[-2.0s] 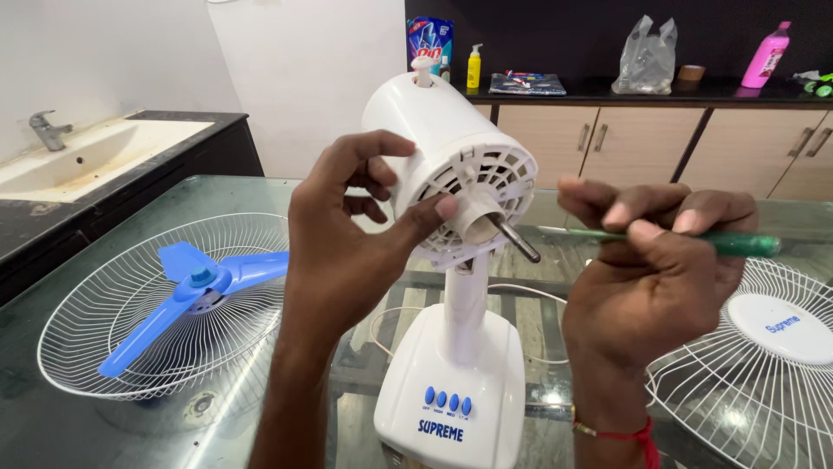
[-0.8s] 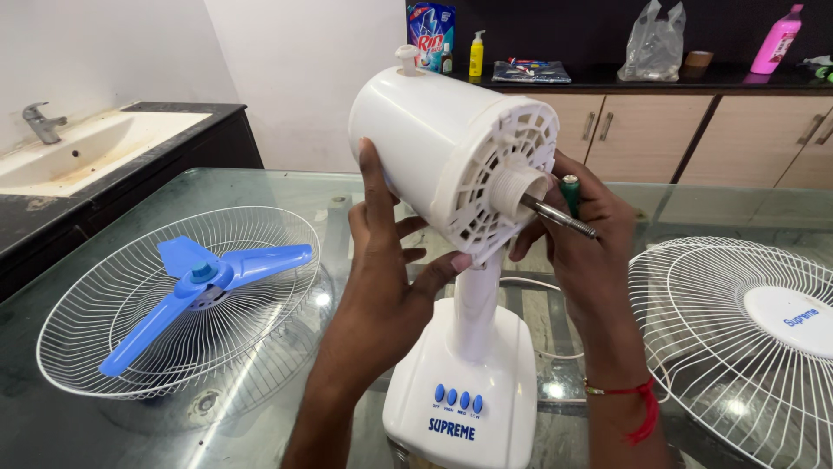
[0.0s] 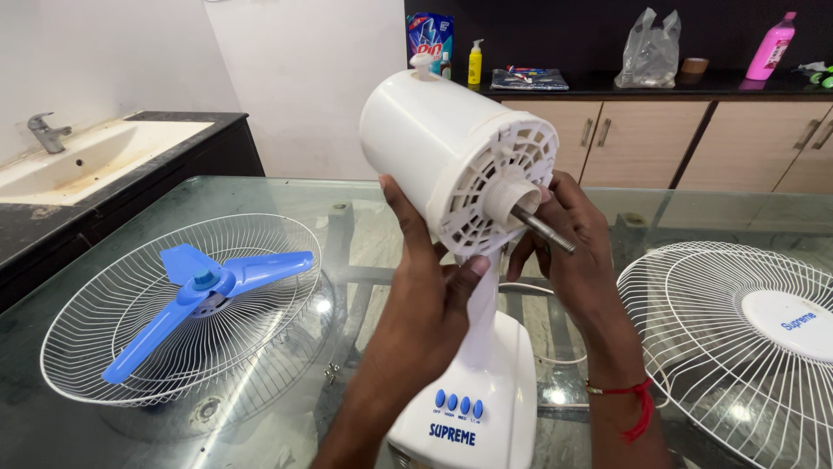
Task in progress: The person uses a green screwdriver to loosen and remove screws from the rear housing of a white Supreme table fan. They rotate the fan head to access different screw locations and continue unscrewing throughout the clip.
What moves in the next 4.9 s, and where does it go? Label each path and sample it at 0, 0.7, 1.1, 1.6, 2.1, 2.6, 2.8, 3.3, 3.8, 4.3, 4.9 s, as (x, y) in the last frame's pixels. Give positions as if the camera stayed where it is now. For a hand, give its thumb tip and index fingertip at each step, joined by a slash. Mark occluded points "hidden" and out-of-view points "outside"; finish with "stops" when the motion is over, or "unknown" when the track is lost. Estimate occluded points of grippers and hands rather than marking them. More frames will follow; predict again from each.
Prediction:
green screwdriver: hidden hidden hidden (561, 251) (646, 243) (667, 247) (673, 248) (640, 185) (630, 199) (629, 215) (521, 235)
white Supreme table fan body: (462, 176) (476, 175) (478, 174) (482, 172) (483, 174) (485, 180) stops
left hand: (478, 257)/(370, 184) (450, 257)/(405, 163) (440, 240)/(431, 184) (432, 235)/(443, 217) (451, 242)/(393, 157) (479, 268)/(403, 174) (483, 252)/(409, 170) (483, 242)/(419, 173) (487, 243)/(428, 188) (472, 249)/(451, 225) (497, 271)/(458, 208)
right hand: (540, 191)/(513, 184) (533, 215)/(538, 175) (519, 224)/(552, 158) (500, 254)/(574, 143) (662, 201)/(615, 223) (818, 234)/(659, 260) (757, 183)/(674, 256) (704, 172)/(644, 183) (674, 174)/(619, 186) (659, 192)/(609, 205) (519, 286)/(513, 224)

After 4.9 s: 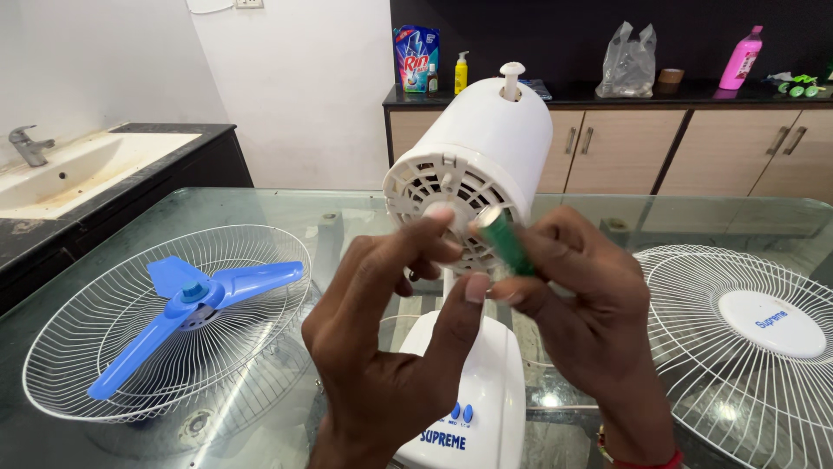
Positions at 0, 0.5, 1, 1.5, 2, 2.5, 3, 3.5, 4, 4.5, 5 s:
green screwdriver: (502, 242) (469, 275) (442, 268) (472, 282) (483, 286) (483, 296) (481, 298) (480, 302) (466, 287) (479, 297) (486, 298)
left hand: (478, 278)/(438, 217) (440, 292)/(416, 255) (412, 289)/(379, 263) (452, 311)/(417, 319) (459, 342)/(463, 285) (476, 342)/(480, 294) (460, 346)/(484, 286) (477, 316)/(499, 295) (457, 293)/(482, 279) (481, 300)/(503, 291) (487, 302)/(508, 297)
right hand: (502, 292)/(495, 231) (542, 263)/(557, 220) (525, 247)/(536, 213) (520, 258)/(540, 203) (517, 251)/(532, 204) (521, 241)/(533, 206) stops

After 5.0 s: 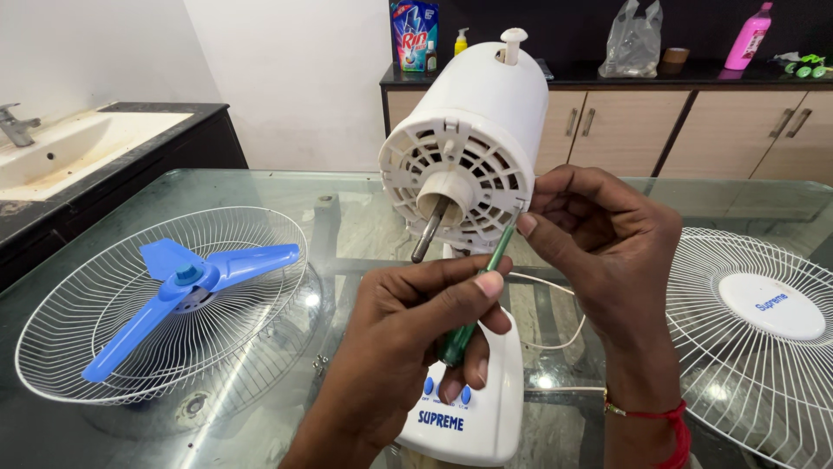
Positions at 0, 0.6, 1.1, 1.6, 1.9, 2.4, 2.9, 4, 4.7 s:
green screwdriver: (488, 280) (510, 283) (514, 283) (505, 283) (500, 286) (498, 288) (476, 283) (485, 260) (494, 267)
left hand: (489, 284)/(511, 279) (530, 295)/(538, 275) (529, 292)/(539, 286) (519, 287)/(533, 285) (507, 283)/(529, 281) (507, 289)/(531, 278) (487, 283)/(506, 269) (491, 275)/(503, 259) (509, 276)/(502, 264)
right hand: (526, 216)/(537, 186) (527, 214)/(535, 186) (540, 218)/(544, 181) (538, 213)/(542, 181) (528, 217)/(535, 186) (525, 220)/(534, 192) (530, 220)/(533, 197) (516, 223)/(532, 194) (499, 228)/(520, 229)

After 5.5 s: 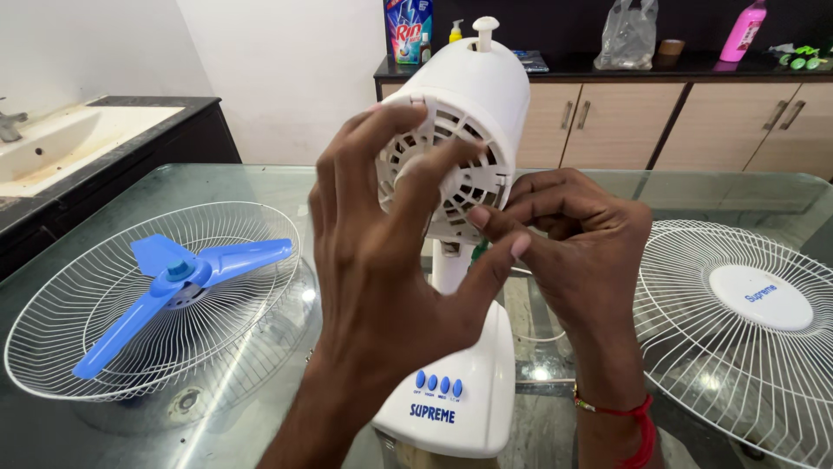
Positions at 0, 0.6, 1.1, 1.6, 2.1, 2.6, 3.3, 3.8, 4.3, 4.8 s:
green screwdriver: (479, 250) (512, 289) (512, 291) (510, 298) (512, 289) (513, 281) (504, 272) (476, 279) (508, 281) (492, 278)
left hand: (508, 242)/(468, 153) (481, 217)/(472, 132) (483, 216)/(476, 128) (442, 217)/(472, 128) (446, 212)/(466, 115) (449, 206)/(463, 114) (441, 208)/(456, 114) (438, 207)/(449, 120) (437, 206)/(451, 123) (428, 207)/(442, 110)
right hand: (490, 214)/(502, 210) (490, 234)/(509, 242) (496, 224)/(514, 244) (494, 220)/(516, 234) (499, 242)/(509, 221) (506, 238)/(512, 220) (499, 220)/(490, 234) (488, 226)/(472, 231) (509, 226)/(491, 237) (488, 236)/(481, 229)

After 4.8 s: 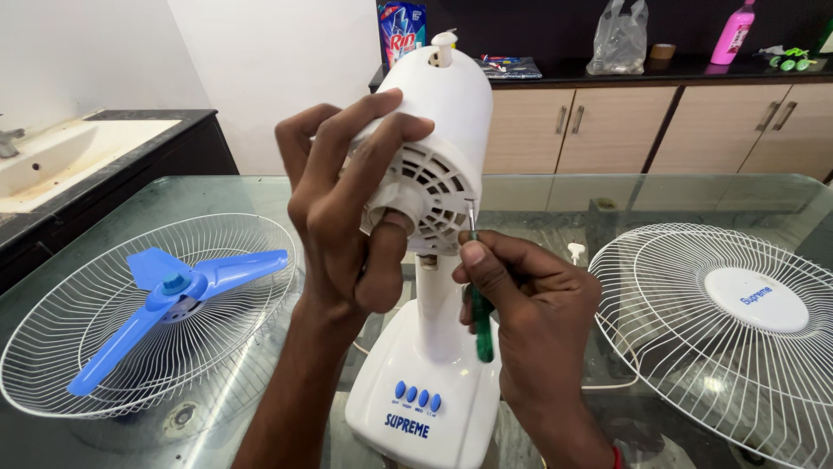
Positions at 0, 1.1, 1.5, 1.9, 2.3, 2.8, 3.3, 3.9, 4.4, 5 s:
green screwdriver: (478, 289) (498, 284) (499, 293) (501, 294) (504, 302) (501, 304) hidden hidden (543, 219) (532, 237)
white Supreme table fan body: (426, 156) (422, 162) (422, 160) (422, 159) (420, 157) (419, 156) (419, 154) (422, 152) (429, 156) (447, 153)
left hand: (407, 221)/(419, 123) (450, 228)/(411, 133) (454, 217)/(411, 124) (453, 211)/(409, 124) (454, 209)/(404, 124) (458, 209)/(399, 127) (452, 210)/(398, 122) (449, 211)/(394, 120) (437, 220)/(393, 130) (402, 236)/(376, 144)
right hand: (473, 248)/(466, 239) (479, 239)/(477, 230) (480, 243)/(476, 227) (484, 244)/(477, 234) (487, 245)/(482, 244) (487, 246)/(485, 248) (488, 247)/(508, 265) (486, 243)/(489, 252) (519, 225)/(508, 198) (496, 241)/(514, 221)

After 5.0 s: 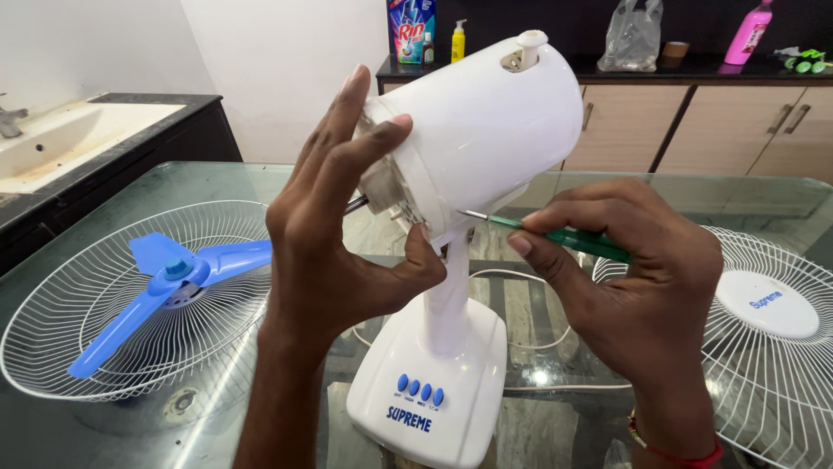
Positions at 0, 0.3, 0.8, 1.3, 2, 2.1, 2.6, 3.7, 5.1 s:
green screwdriver: (553, 234) (545, 236) (534, 238) (513, 217) (515, 214) (514, 212) (511, 200) (538, 262) (527, 248)
white Supreme table fan body: (469, 146) (469, 147) (485, 159) (488, 156) (488, 157) (489, 158) (488, 157) (495, 164) (486, 156)
left hand: (419, 230)/(398, 134) (420, 223)/(351, 135) (399, 223)/(373, 174) (404, 223)/(372, 147) (406, 229)/(376, 158) (409, 228)/(377, 159) (407, 234)/(393, 230) (405, 234)/(390, 197) (401, 223)/(365, 216)
right hand: (516, 238)/(535, 218) (513, 242)/(533, 221) (502, 245)/(522, 222) (506, 227)/(520, 199) (513, 222)/(522, 205) (513, 218)/(518, 203) (508, 203)/(509, 186) (501, 259)/(509, 236) (499, 247)/(515, 228)

